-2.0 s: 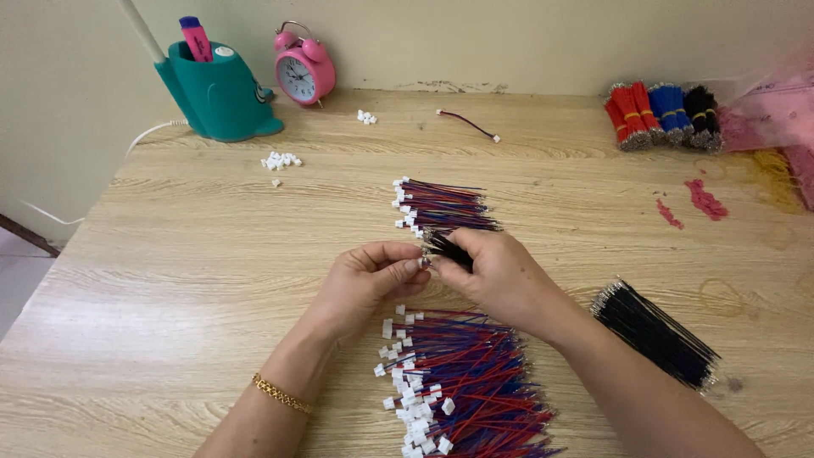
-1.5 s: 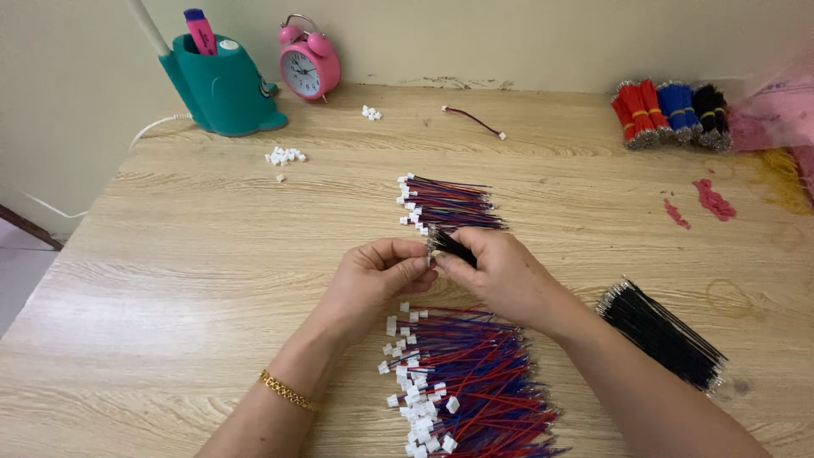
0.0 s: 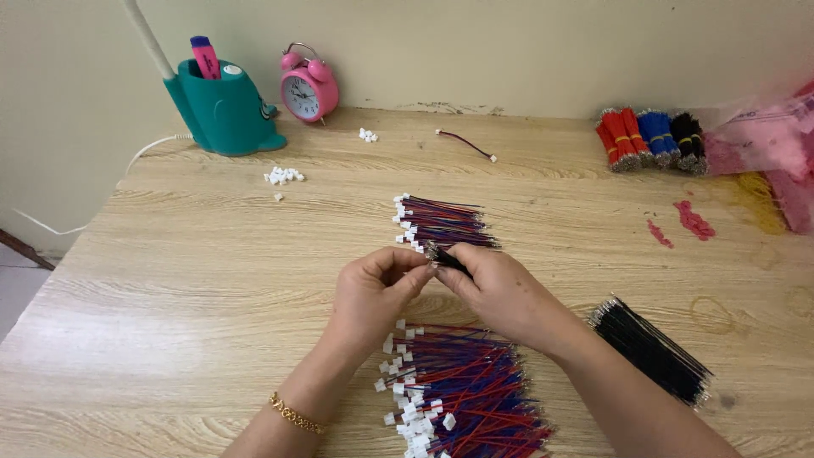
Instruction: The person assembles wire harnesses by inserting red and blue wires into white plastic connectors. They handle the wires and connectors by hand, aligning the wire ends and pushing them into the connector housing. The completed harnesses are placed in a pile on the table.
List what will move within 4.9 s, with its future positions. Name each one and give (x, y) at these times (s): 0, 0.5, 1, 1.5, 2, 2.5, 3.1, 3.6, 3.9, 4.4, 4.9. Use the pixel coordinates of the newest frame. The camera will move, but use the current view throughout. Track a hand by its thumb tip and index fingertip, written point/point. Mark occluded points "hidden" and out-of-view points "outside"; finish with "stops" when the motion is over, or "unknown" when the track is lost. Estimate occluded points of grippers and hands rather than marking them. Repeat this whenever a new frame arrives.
handful of black wires: (449, 261) (448, 262) (450, 259) (459, 254) (458, 258) (464, 255) (468, 249) (458, 254) (454, 258) (468, 254) (461, 264)
left hand: (433, 270)/(428, 260) (429, 269)/(427, 260) (417, 260)/(424, 261) (433, 274)/(425, 257) (427, 266)/(434, 267) (428, 274)/(432, 274) (410, 264)/(414, 260) (427, 271)/(432, 266) (427, 272)/(431, 264) (423, 272)/(425, 265) (427, 281)/(432, 282)
right hand: (448, 266)/(444, 273) (445, 272)/(443, 276) (435, 260)/(430, 276) (450, 263)/(439, 261) (435, 267)/(444, 289) (431, 256)/(439, 272) (445, 253)/(454, 280) (439, 256)/(448, 285) (432, 267)/(442, 286) (441, 270)/(438, 266) (441, 286)/(442, 284)

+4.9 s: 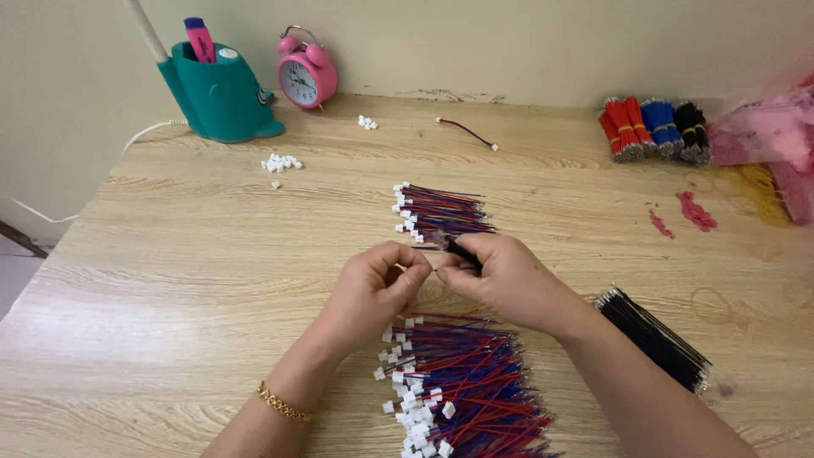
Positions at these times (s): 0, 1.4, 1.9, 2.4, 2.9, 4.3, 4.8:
red and blue wire harness with white connector: (434, 268) (430, 248) stops
red and blue wire harness with white connector: hidden (439, 315) (449, 295) (448, 286) (442, 283) stops
left hand: (427, 271)/(432, 271) (405, 318)/(407, 308) (408, 292)/(411, 277) (419, 275)/(420, 271) (423, 288)/(426, 276) (416, 274)/(421, 267) (415, 274)/(422, 266)
right hand: (441, 275)/(442, 274) (432, 260)/(438, 274) (444, 265)/(441, 270) (449, 271)/(445, 270) (451, 272)/(450, 271) (442, 271)/(450, 279) (440, 272)/(448, 274)

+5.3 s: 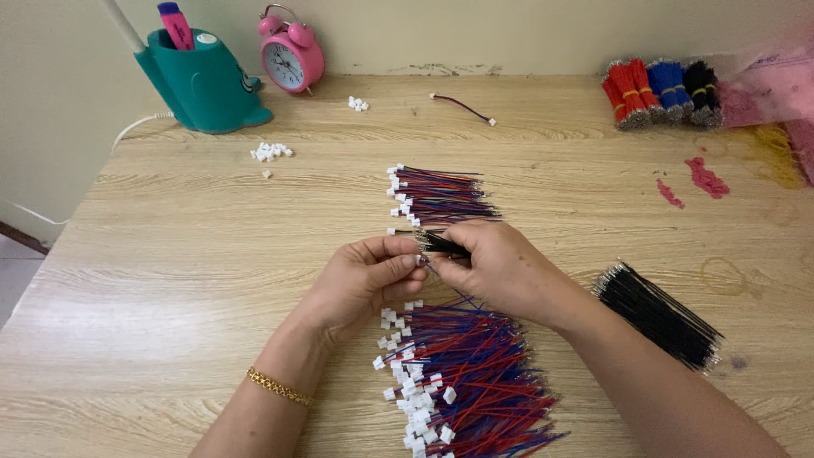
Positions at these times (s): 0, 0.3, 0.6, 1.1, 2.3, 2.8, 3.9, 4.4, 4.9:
handful of black wires: (446, 246) (445, 248) (463, 207) (440, 223) (449, 242) (441, 245) (456, 234) (455, 236) (451, 239)
red and blue wire harness with white connector: (445, 280) (447, 283) (451, 258) (428, 251) stops
left hand: (416, 260)/(420, 251) (419, 261)/(421, 254) (413, 247)/(415, 240) (414, 294)/(414, 282) (415, 270)/(417, 261) (420, 266)/(422, 260) (412, 248)/(420, 248) stops
right hand: (432, 262)/(441, 258) (431, 261)/(437, 258) (465, 242)/(466, 245) (443, 235)/(436, 246) (435, 252)/(431, 259) (427, 255)/(430, 255) (438, 249)/(437, 250) (438, 250)/(441, 253) (437, 256)/(440, 257)

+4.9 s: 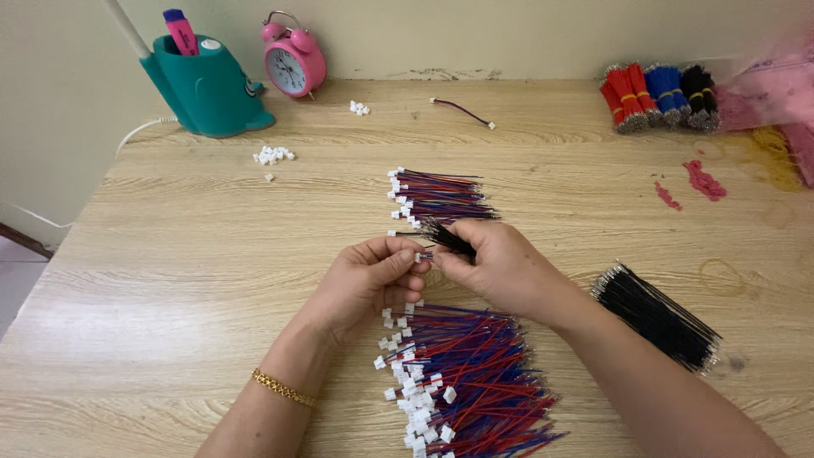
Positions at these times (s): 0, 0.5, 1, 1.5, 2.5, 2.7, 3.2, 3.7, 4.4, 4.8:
handful of black wires: (452, 240) (445, 243) (521, 175) (439, 245) (446, 245) (447, 249) (457, 239) (457, 242) (451, 245) (447, 238)
red and blue wire harness with white connector: (429, 257) (427, 258) (446, 247) (431, 262) stops
red and blue wire harness with white connector: hidden hidden hidden hidden (442, 276) (440, 275) (434, 263) (431, 261) (433, 263) (445, 265)
left hand: (413, 251)/(422, 251) (416, 252)/(423, 253) (408, 243)/(414, 236) (405, 310)/(404, 295) (423, 272)/(422, 261) (424, 263)/(427, 260) (416, 261)/(422, 253) stops
right hand: (438, 258)/(441, 259) (433, 260)/(436, 259) (521, 187)/(523, 204) (438, 252)/(437, 260) (435, 256)/(439, 264) (430, 257)/(432, 261) (430, 253)/(435, 255) (437, 260)/(440, 257) (437, 263)/(442, 264) (437, 244)/(435, 251)

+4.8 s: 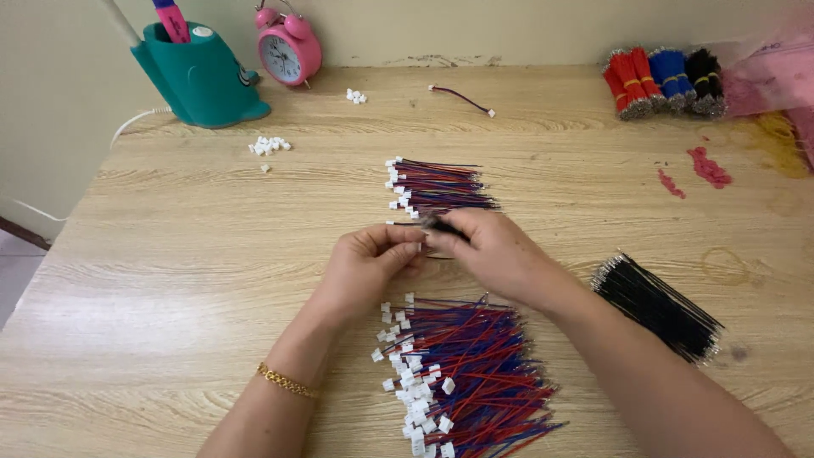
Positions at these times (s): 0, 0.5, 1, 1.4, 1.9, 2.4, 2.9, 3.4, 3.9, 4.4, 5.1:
handful of black wires: (445, 228) (452, 212) (440, 247) (440, 248) (445, 244) (449, 239) (458, 234) (455, 236) (449, 239) (466, 208) (440, 274)
red and blue wire harness with white connector: hidden (448, 302) (447, 303) (448, 280) (454, 279) (455, 278) (431, 252) (429, 253) (427, 255) (447, 258) (441, 232)
left hand: (413, 246)/(419, 238) (415, 298)/(416, 279) (416, 301)/(419, 297) (413, 272)/(418, 263) (419, 256)/(421, 255) (416, 249)/(421, 248) (409, 247)/(414, 234) (409, 247)/(413, 234) (416, 249)/(418, 236) (413, 245)/(412, 234) (406, 243)/(410, 231)
right hand: (434, 234)/(432, 242) (447, 221)/(443, 237) (428, 250)/(427, 258) (427, 257)/(429, 262) (430, 256)/(429, 256) (429, 249)/(429, 251) (432, 248)/(434, 247) (434, 252)/(437, 248) (431, 250)/(437, 251) (461, 226)/(464, 242) (431, 296)/(447, 288)

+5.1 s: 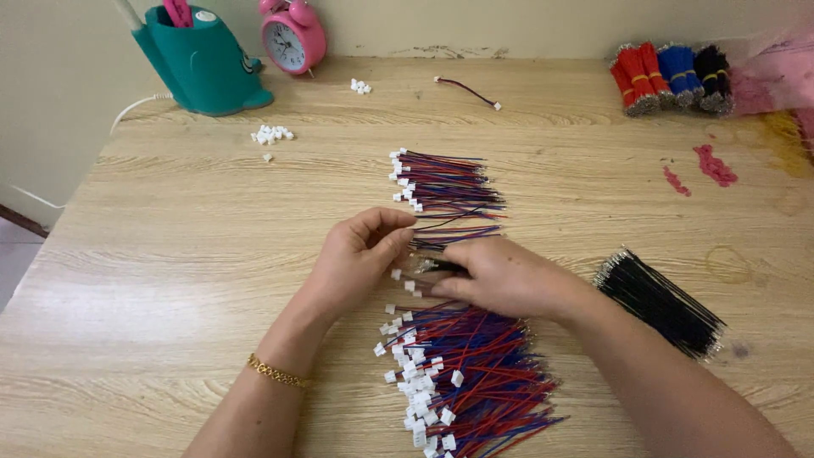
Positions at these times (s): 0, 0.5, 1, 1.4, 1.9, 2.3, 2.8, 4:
handful of black wires: (444, 266) (458, 249) (449, 247) (462, 228) (463, 226) (462, 226) (462, 228) (449, 234)
red and blue wire harness with white connector: (424, 280) (450, 276) (446, 270) (450, 264) (441, 254) (444, 257) (442, 255) (431, 251)
red and blue wire harness with white connector: (435, 293) (458, 288) stops
left hand: (410, 234)/(414, 223) (415, 265)/(422, 261) (424, 254)/(427, 252) (416, 243)/(427, 238) (414, 243)/(427, 236) (414, 244)/(426, 236) (414, 242)/(426, 235) (420, 245)/(428, 239)
right hand: (435, 287)/(451, 280) (438, 262)/(446, 265) (438, 251)/(443, 267) (440, 243)/(443, 248) (441, 244)/(445, 246) (439, 245)/(442, 245) (436, 235)/(440, 243) (434, 240)/(443, 250)

